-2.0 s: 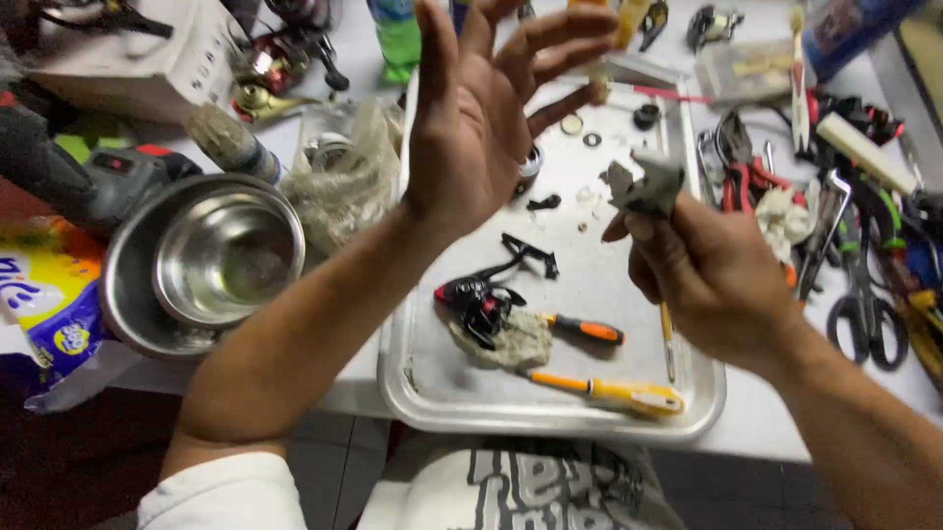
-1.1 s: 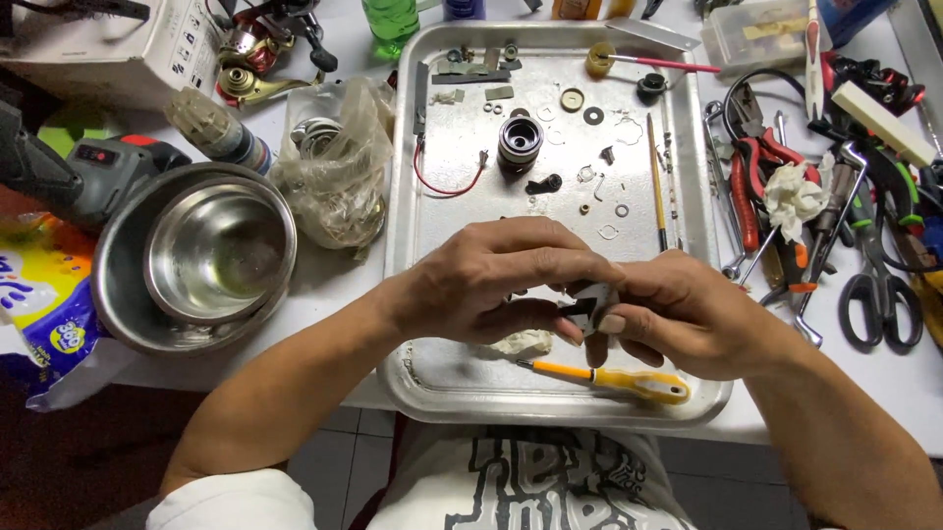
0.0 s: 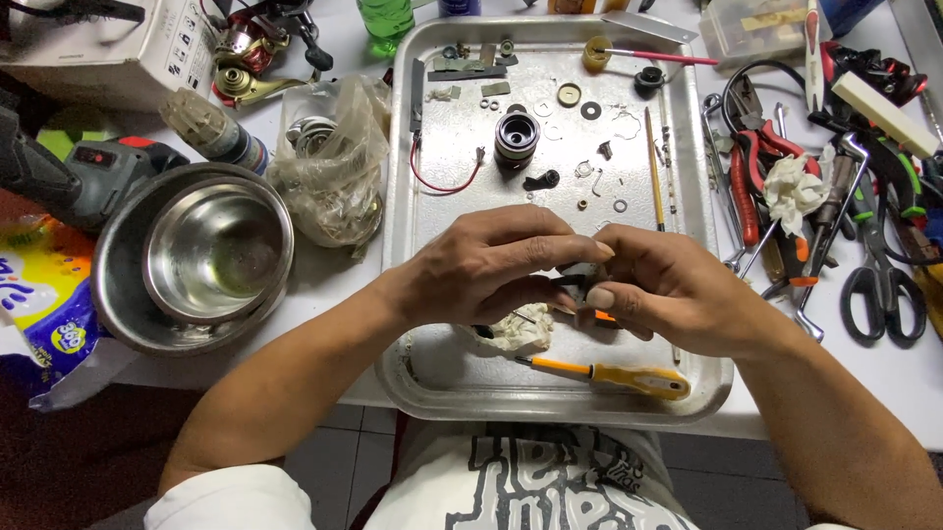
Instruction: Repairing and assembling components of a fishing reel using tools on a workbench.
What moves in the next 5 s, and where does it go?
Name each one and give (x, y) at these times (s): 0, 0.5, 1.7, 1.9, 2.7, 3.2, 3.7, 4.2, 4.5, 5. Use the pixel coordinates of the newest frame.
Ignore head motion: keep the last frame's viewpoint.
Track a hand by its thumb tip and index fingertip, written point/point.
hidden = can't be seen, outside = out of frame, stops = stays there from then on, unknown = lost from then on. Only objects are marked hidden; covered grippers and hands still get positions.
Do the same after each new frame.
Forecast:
adjustable steel wrench: (579, 286) (574, 283) (573, 282) (578, 284) (568, 275) (564, 270) (582, 249) (582, 246) stops
left hand: (570, 301)/(597, 248) (570, 301)/(599, 251) (560, 268)/(592, 244) (565, 273)/(595, 248) (559, 264)/(577, 260) (549, 248)/(570, 241) (571, 258)/(587, 197) (570, 252)/(573, 174) (571, 256)/(578, 175) (568, 246)/(571, 159)
right hand: (597, 290)/(585, 291) (582, 313)/(581, 302) (583, 301)/(569, 307) (577, 300)/(573, 296) (565, 303)/(590, 303) (584, 284)/(572, 285) (576, 278)/(573, 257) (588, 261)/(584, 260) (588, 266)/(584, 268) (606, 256)/(586, 222)

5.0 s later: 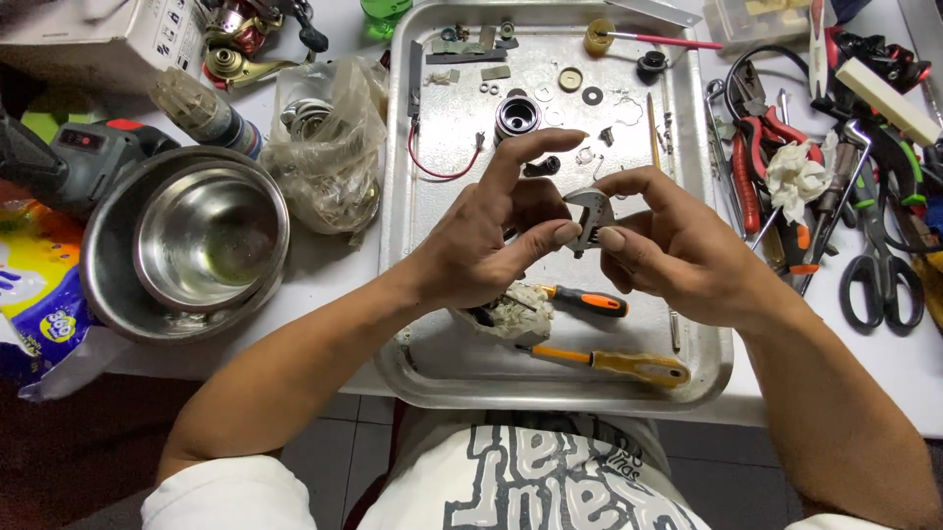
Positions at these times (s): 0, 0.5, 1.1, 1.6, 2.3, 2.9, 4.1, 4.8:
adjustable steel wrench: (586, 225) (595, 225) (601, 231) (587, 222) (598, 219) (606, 274) (607, 300) (596, 258)
left hand: (573, 229)/(577, 140) (586, 242)/(568, 233) (585, 253)/(571, 261) (578, 232)/(560, 247) (583, 238)/(576, 251) (584, 284)/(579, 262) (598, 320)/(575, 285) (571, 271)/(541, 272)
right hand: (610, 240)/(591, 206) (603, 246)/(603, 254) (604, 254)/(606, 268) (595, 256)/(581, 249) (604, 245)/(606, 257) (636, 255)/(597, 252) (620, 311)/(595, 276) (629, 276)/(603, 251)

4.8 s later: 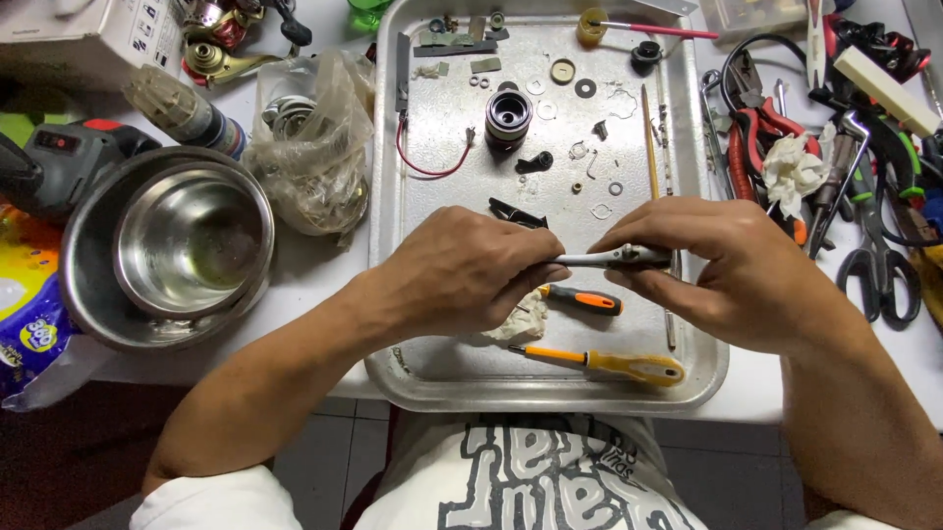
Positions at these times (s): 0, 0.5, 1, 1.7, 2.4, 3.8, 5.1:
adjustable steel wrench: (589, 259) (579, 251) (576, 251) (586, 278) (585, 276) (595, 285) (593, 269)
left hand: (564, 273)/(533, 274) (552, 261)/(515, 269) (548, 262)/(501, 272) (570, 283)/(535, 290) (569, 289)/(536, 296) (590, 304)/(569, 309) (587, 293)/(584, 298)
right hand: (623, 277)/(596, 252) (593, 273)/(588, 249) (602, 268)/(584, 235) (619, 276)/(625, 270) (612, 260)/(603, 275) (612, 279)/(600, 281) (617, 251)/(602, 260)

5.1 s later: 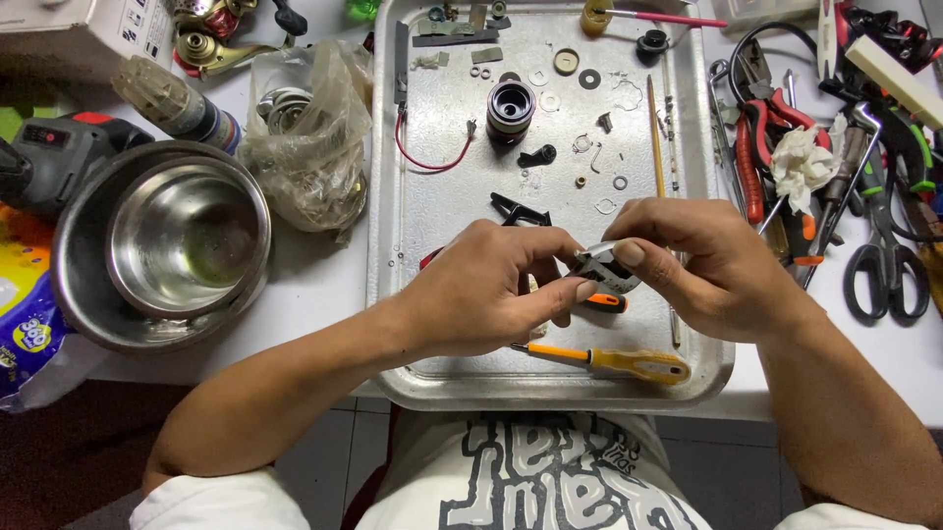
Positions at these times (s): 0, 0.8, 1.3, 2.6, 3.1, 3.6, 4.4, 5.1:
adjustable steel wrench: (598, 268) (557, 286) (587, 228) (573, 200) (564, 177) (555, 192) (559, 188) (500, 130)
left hand: (592, 293)/(589, 297) (586, 299)/(557, 294) (585, 250)/(580, 255) (568, 201)/(593, 206) (554, 183)/(578, 182) (543, 192)/(567, 189) (555, 190)/(561, 200) (504, 128)/(514, 136)
right hand: (624, 250)/(607, 258) (576, 273)/(597, 278) (618, 232)/(604, 203) (722, 122)/(687, 169) (690, 136)/(696, 111) (661, 145)/(657, 140) (645, 163)/(638, 166) (637, 146)/(633, 137)

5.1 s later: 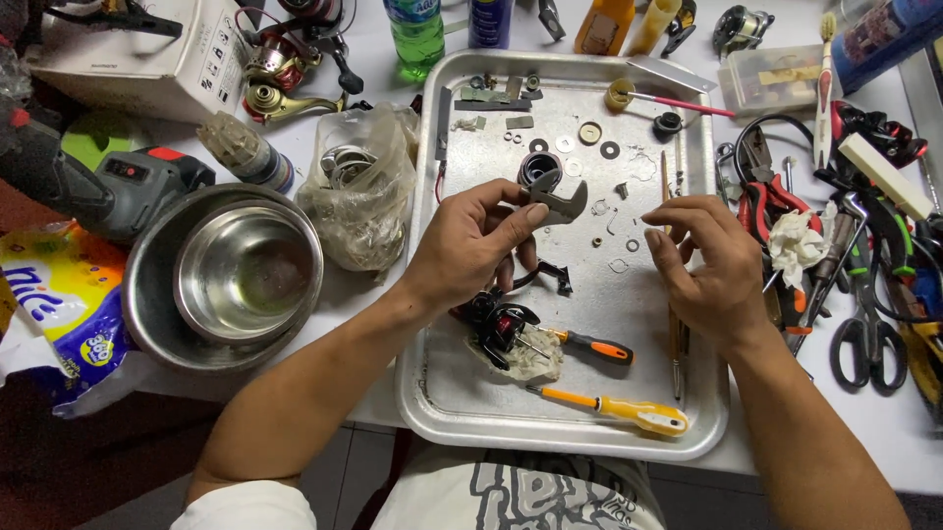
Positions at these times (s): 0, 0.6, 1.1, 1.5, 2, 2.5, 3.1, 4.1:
adjustable steel wrench: (536, 209) (526, 188) (531, 197) (536, 195) (535, 194) (535, 194) (538, 197) (542, 200)
pink-handled small brush: (679, 103) (675, 102) (668, 82) (716, 5) (674, 45) (657, 60) (638, 184) (613, 208)
left hand: (541, 210)/(547, 213) (526, 201)/(534, 186) (532, 207)/(544, 193) (533, 208)/(543, 196) (532, 206)/(542, 199) (532, 206)/(544, 197) (537, 210)/(545, 203) (539, 215)/(551, 205)
right hand: (652, 225)/(648, 216) (684, 121)/(702, 108) (675, 92)/(688, 78) (746, 18)/(727, 10) (655, 52)/(648, 47) (636, 71)/(634, 61) (615, 171)/(614, 156) (571, 190)/(579, 183)

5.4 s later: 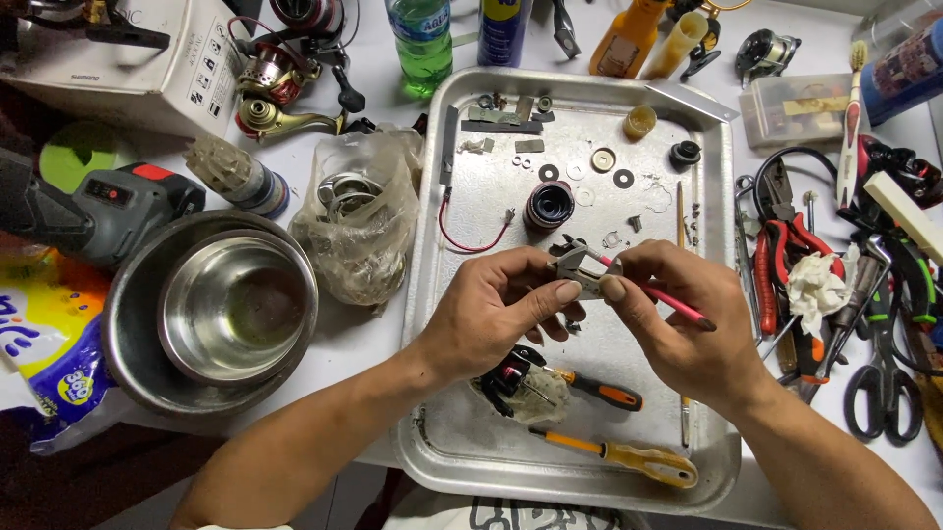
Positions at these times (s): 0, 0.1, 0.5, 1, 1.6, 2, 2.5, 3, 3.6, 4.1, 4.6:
adjustable steel wrench: (572, 278) (572, 281) (578, 286) (574, 291) (574, 304) (568, 298) (564, 300) (565, 295) (572, 277) (565, 274) (564, 275)
pink-handled small brush: (648, 290) (649, 291) (660, 295) (660, 296) (668, 288) (656, 294) (654, 291) (656, 292) (722, 249) (638, 317) (622, 321)
left hand: (573, 293)/(580, 289) (573, 297)/(584, 292) (577, 305)/(587, 291) (577, 306)/(578, 288) (578, 317)/(585, 285) (577, 303)/(578, 303) (577, 310)/(580, 283) (581, 311)/(577, 285) (569, 337)/(606, 256) (565, 345)/(578, 320) (570, 353)/(582, 314)
right hand: (603, 287)/(610, 280) (605, 288)/(611, 284) (615, 288)/(615, 287) (618, 286)/(615, 287) (629, 279)/(621, 283) (617, 285)/(610, 289) (615, 283)/(612, 287) (618, 281)/(614, 288) (713, 260)/(717, 250) (624, 314)/(605, 305) (613, 337)/(608, 308)

